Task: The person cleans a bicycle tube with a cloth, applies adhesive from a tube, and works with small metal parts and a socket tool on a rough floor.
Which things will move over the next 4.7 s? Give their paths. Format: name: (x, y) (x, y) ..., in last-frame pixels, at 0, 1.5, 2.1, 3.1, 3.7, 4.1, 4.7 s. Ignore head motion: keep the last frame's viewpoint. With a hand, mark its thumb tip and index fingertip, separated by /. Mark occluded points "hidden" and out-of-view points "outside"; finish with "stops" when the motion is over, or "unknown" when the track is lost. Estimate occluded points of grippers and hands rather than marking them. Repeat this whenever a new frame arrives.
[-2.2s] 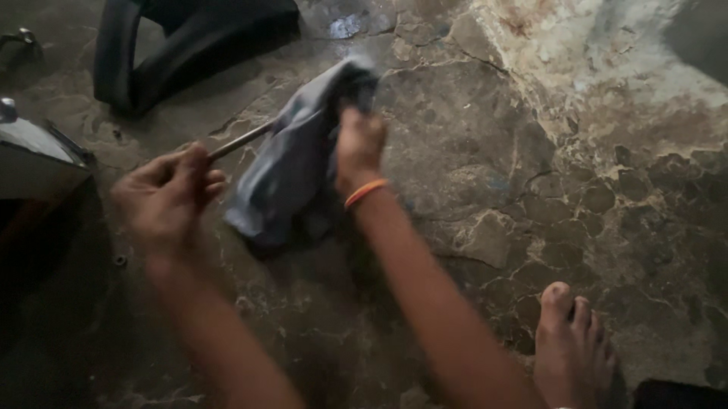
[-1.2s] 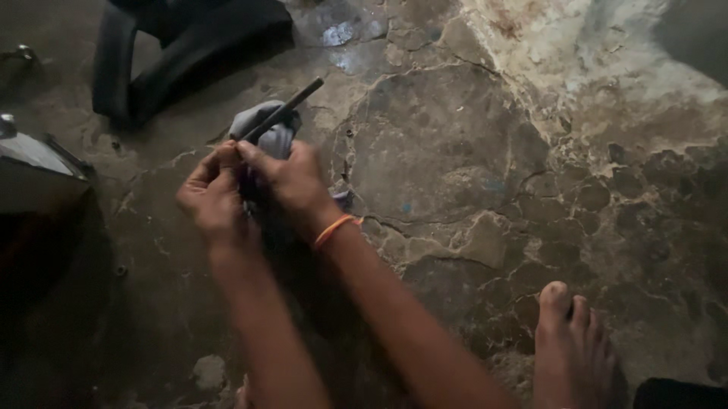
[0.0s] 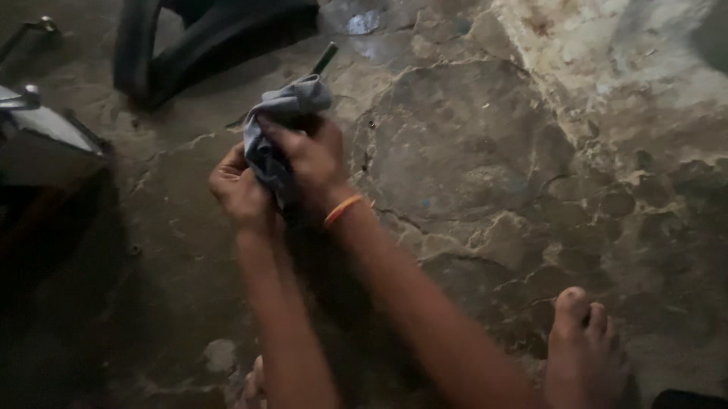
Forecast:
blue-grey cloth: (279, 131) (295, 158) (273, 140) (252, 162) (252, 166) (268, 169) (282, 153)
dark metal rod: (305, 89) outside hidden hidden hidden hidden hidden
small metal socket: (365, 168) (365, 168) (365, 168) (365, 168) (350, 132) (224, 90) (260, 107)
left hand: (266, 141)/(264, 132) outside (211, 70)/(199, 67) (371, 169)/(353, 139) (349, 134)/(346, 127) (216, 92)/(200, 87) (247, 100)/(253, 102)
right hand: (269, 116)/(270, 102) (311, 116)/(337, 127) (270, 154)/(288, 148) (280, 230)/(290, 221) (280, 212)/(289, 201) (311, 120)/(304, 127) (312, 67)/(284, 75)

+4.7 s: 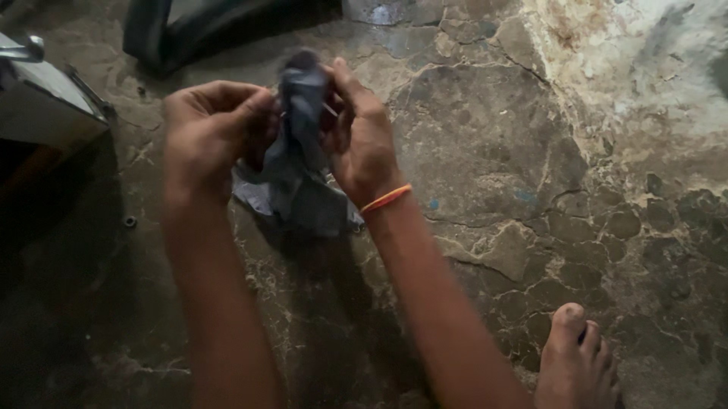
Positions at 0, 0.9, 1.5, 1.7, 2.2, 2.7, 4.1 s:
blue-grey cloth: (296, 153) (295, 180) (295, 183) (295, 183) (298, 194) (301, 184) (312, 181)
left hand: (265, 94)/(270, 96) (274, 120)/(278, 111) (279, 123)/(282, 117) (282, 121)/(285, 114) (290, 122)/(294, 116) (287, 127)/(291, 114) (286, 97)/(294, 121)
right hand: (338, 67)/(307, 71) (286, 107)/(287, 114) (290, 113)/(299, 138) (289, 114)/(301, 140) (299, 126)/(300, 120) (323, 100)/(328, 111) (311, 101)/(319, 109)

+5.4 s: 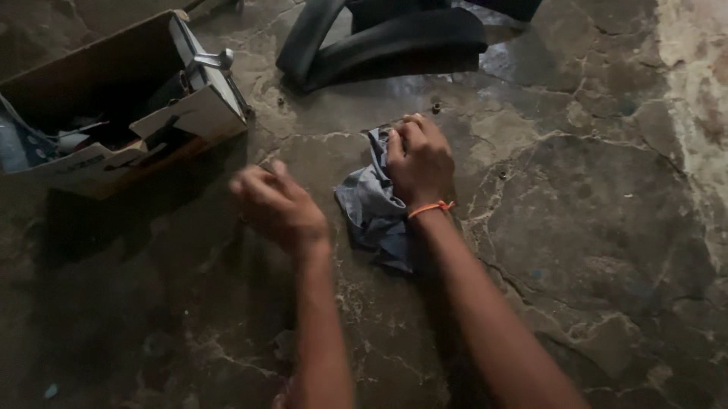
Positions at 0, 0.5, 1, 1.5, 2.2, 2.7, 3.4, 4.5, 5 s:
blue-grey cloth: (373, 204) (368, 207) (342, 221) (388, 237) (403, 237) (422, 222) (403, 230) (414, 240) (386, 245)
small metal socket: hidden hidden hidden (394, 168) (416, 163) (435, 158) (425, 164) hidden hidden
left hand: (273, 159)/(263, 171) (151, 71)/(96, 63) (468, 179)/(452, 145) (391, 168)/(394, 156) (411, 152)/(411, 144) (431, 162)/(437, 160) (426, 163)/(430, 168) (443, 173)/(440, 182) (309, 172)/(303, 164)
right hand: (393, 134)/(397, 129) (391, 134)/(396, 134) (374, 176)/(383, 160) (422, 182)/(424, 174) (417, 171)/(432, 161) (473, 138)/(473, 137) (440, 167)/(439, 159) (440, 181)/(445, 177) (431, 170)/(442, 173)

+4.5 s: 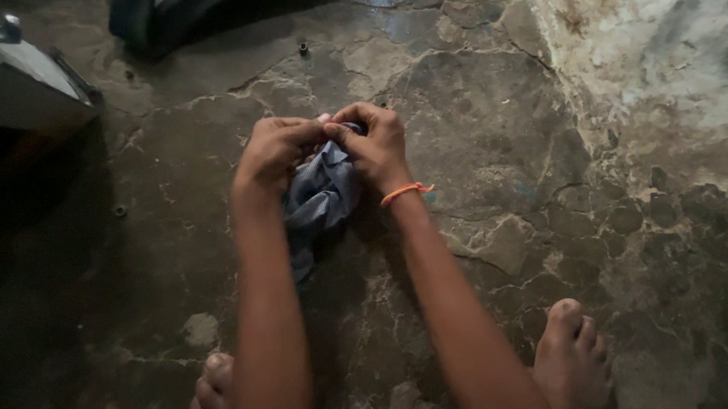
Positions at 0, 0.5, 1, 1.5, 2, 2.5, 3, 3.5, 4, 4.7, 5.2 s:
blue-grey cloth: (318, 199) (295, 211) (287, 209) (287, 211) (281, 218) (277, 214) (304, 199) (300, 191) (409, 153) (339, 177) (321, 153)
small metal socket: (119, 210) (119, 210) (119, 210) (119, 210) (119, 210) (144, 214) (221, 171) (299, 128) hidden hidden hidden
left hand: (327, 119)/(328, 130) (185, 155)/(175, 147) (62, 211)/(38, 209) (52, 212)/(42, 208) (108, 207)/(86, 192) (138, 219)/(139, 202) (282, 142)/(282, 128) (291, 133)/(292, 120) (368, 112)/(341, 101) (301, 94)/(300, 83) outside
right hand: (327, 129)/(333, 123) (319, 119)/(333, 119) (302, 115)/(316, 114) (305, 113)/(319, 114) (304, 117)/(318, 118) (305, 117)/(319, 118) (300, 144)/(296, 111) (328, 131)/(328, 126) (477, 95)/(471, 102) (336, 67)/(343, 68) (212, 93)/(218, 82)

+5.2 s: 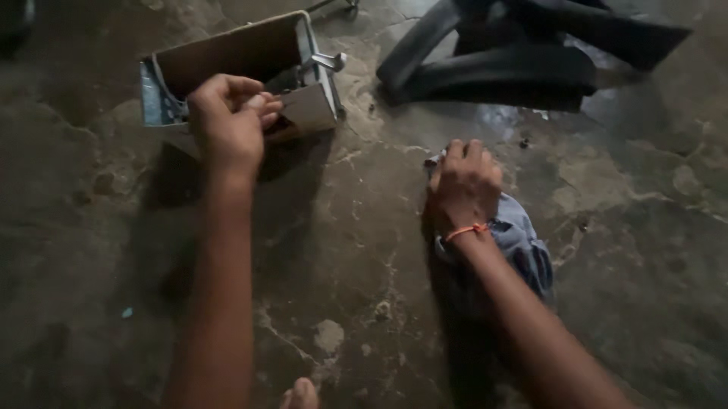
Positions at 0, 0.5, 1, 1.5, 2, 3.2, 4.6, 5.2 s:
blue-grey cloth: (506, 244) (514, 210) (514, 207) (516, 209) (515, 211) (516, 256) (531, 314) (535, 316)
double-ended offset socket wrench: (323, 5) (323, 5) (323, 5) (323, 5) (323, 5) (457, 114) (413, 228) (417, 223)
left hand: (261, 90)/(263, 84) (246, 92)/(244, 88) outside (327, 65)/(319, 43) (341, 51)/(336, 3) (453, 71)/(452, 74) (396, 206)/(408, 194) (414, 206)/(430, 192)
right hand: (444, 158)/(454, 153) (398, 162)/(392, 146) (400, 162)/(395, 144) (397, 157)/(398, 141) (401, 156)/(403, 140) (424, 163)/(429, 157) (473, 214)/(478, 222) (484, 206)/(490, 219)

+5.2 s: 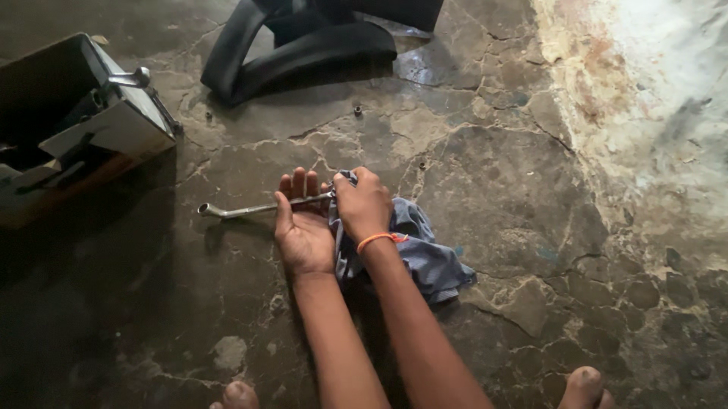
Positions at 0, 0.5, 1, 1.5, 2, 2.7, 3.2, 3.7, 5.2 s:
blue-grey cloth: (407, 248) (386, 244) (392, 242) (410, 243) (412, 247) (415, 251) (386, 241) (395, 248) (386, 232)
double-ended offset socket wrench: (267, 207) (269, 208) (268, 209) (278, 196) (281, 193) (283, 218) (301, 203) (304, 193) (308, 148)
left hand: (275, 195)/(285, 177) (281, 194)/(285, 176) (298, 191)/(292, 184) (307, 189)/(301, 183) (316, 183)/(312, 179) (314, 183)/(312, 181) (327, 185)/(324, 172) (324, 182)/(330, 181) (357, 130)/(351, 124)
right hand: (336, 174)/(347, 183) (342, 190)/(341, 184) (338, 179)/(341, 188) (334, 173)/(337, 182) (352, 163)/(349, 181) (346, 161)/(345, 183) (375, 177)/(362, 170) (378, 157)/(363, 169) (368, 114)/(368, 119)

